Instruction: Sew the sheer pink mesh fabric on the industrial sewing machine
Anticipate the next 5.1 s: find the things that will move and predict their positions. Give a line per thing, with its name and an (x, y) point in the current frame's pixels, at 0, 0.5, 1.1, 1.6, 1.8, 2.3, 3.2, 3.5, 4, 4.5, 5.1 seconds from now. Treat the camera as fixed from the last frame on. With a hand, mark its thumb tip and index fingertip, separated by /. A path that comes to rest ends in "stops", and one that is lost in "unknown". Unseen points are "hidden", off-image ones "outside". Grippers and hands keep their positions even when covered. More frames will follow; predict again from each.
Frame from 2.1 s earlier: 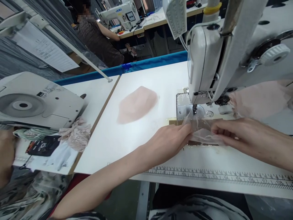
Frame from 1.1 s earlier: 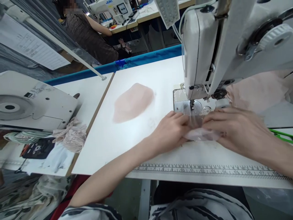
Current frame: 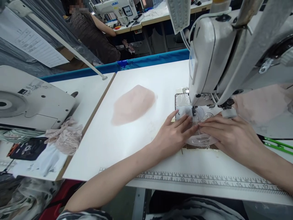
sheer pink mesh fabric piece: (198, 132) (198, 128) (202, 118) (199, 133) (197, 131) (197, 127) (195, 125) (195, 123) (194, 122) (195, 121) (192, 121)
left hand: (187, 133)/(198, 125) (186, 125)/(195, 118) (192, 117)/(192, 124) (194, 133)/(197, 130) (190, 136)/(197, 130) (189, 131)/(196, 124) (189, 127)/(194, 122) (188, 126)/(194, 121) (189, 123)/(194, 118) (189, 122)/(194, 116) (193, 128)/(184, 127)
right hand: (214, 128)/(201, 132) (208, 123)/(199, 125) (206, 115)/(205, 123) (206, 129)/(201, 133) (209, 128)/(201, 132) (208, 124)/(201, 127) (205, 124)/(198, 125) (207, 122)/(198, 122) (207, 120)/(197, 121) (203, 121)/(193, 118) (207, 123)/(195, 122)

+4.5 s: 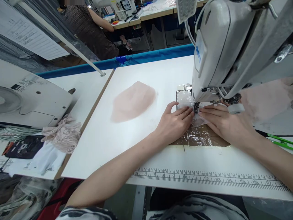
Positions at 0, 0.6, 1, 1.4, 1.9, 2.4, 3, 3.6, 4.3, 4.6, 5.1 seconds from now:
sheer pink mesh fabric piece: (197, 118) (195, 118) (194, 126) (198, 128) (199, 126) (199, 125) (199, 125) (199, 128) (199, 128) (199, 125) (197, 122)
left hand: (192, 119)/(196, 113) (196, 124)/(186, 124) (194, 125)/(193, 119) (197, 126)/(196, 118) (199, 132)/(197, 118) (199, 131)/(198, 117) (202, 141)/(198, 118) (194, 134)/(199, 123) (193, 133)/(197, 124) (193, 130)/(197, 121) (192, 129)/(196, 120)
right hand: (206, 118)/(195, 115) (210, 120)/(197, 119) (201, 132)/(198, 129) (206, 123)/(203, 120) (205, 121)/(203, 112) (205, 121)/(203, 113) (206, 123)/(200, 116) (215, 128)/(203, 131) (215, 129)/(202, 131) (214, 126)/(202, 127) (213, 127)/(200, 126)

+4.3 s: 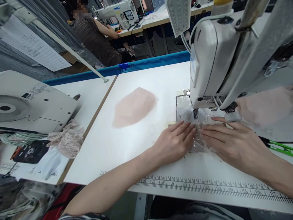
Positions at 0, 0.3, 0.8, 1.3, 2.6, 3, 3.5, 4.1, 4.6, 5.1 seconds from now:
sheer pink mesh fabric piece: (199, 134) (198, 131) (197, 128) (197, 124) (193, 114) (185, 112) (194, 142) (200, 151) (198, 161) (199, 164)
left hand: (193, 139)/(197, 130) (193, 136)/(197, 127) (191, 135)/(195, 125) (194, 138)/(198, 128) (197, 131)/(193, 115) (196, 136)/(191, 126) (190, 136)/(187, 131) (197, 133)/(193, 137) (192, 148)/(192, 148) (202, 147)/(202, 153)
right hand: (214, 136)/(202, 137) (213, 132)/(201, 132) (213, 133)/(200, 131) (210, 132)/(200, 130) (204, 126)/(200, 119) (214, 130)/(196, 122) (211, 139)/(201, 148) (202, 133)/(203, 140) (202, 140)/(203, 143) (198, 144)/(201, 147)

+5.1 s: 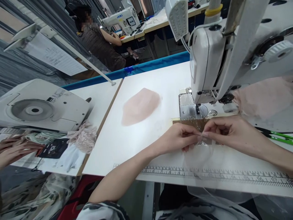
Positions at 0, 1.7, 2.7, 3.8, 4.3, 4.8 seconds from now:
sheer pink mesh fabric piece: (201, 153) (203, 144) (205, 130) (204, 129) (206, 131) (208, 120)
left hand: (204, 138)/(204, 144) (201, 135)/(200, 132) (199, 133)/(201, 122) (200, 128)/(202, 118) (203, 135)/(203, 124) (198, 117)/(202, 122)
right hand: (200, 134)/(203, 138) (205, 128)/(203, 133) unknown

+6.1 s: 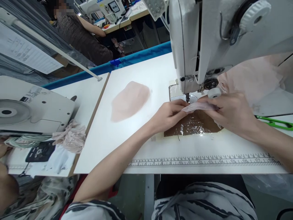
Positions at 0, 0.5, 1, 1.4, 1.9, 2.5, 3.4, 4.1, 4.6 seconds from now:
sheer pink mesh fabric piece: (199, 107) (196, 120) (192, 120) (193, 116) (192, 109) (189, 111) (189, 108) (190, 109) (192, 109)
left hand: (190, 110)/(194, 116) (191, 129)/(193, 127) (192, 135)/(193, 123) (190, 128)/(191, 116) (189, 118)/(189, 105) (188, 120)/(189, 111) (189, 118)/(189, 108) (176, 108)/(172, 103) (186, 118)/(184, 106)
right hand: (199, 104)/(201, 109) (203, 118)/(201, 123) (208, 118)/(197, 125) (207, 112)/(197, 117) (202, 104)/(194, 103) (200, 110)/(193, 113) (199, 107)/(193, 107) (196, 110)/(199, 108) (218, 104)/(206, 108)

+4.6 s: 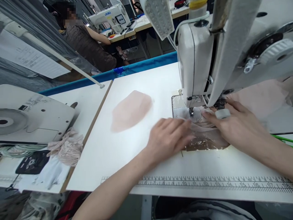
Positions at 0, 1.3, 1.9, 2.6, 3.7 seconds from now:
left hand: (191, 134)/(189, 120) (197, 138)/(195, 120) (197, 139)/(195, 120) (201, 158)/(195, 130) (192, 117)/(190, 116)
right hand: (224, 119)/(211, 122) (215, 126)/(197, 119) (210, 126)/(197, 117) (207, 127)/(197, 124) (202, 116)/(198, 117)

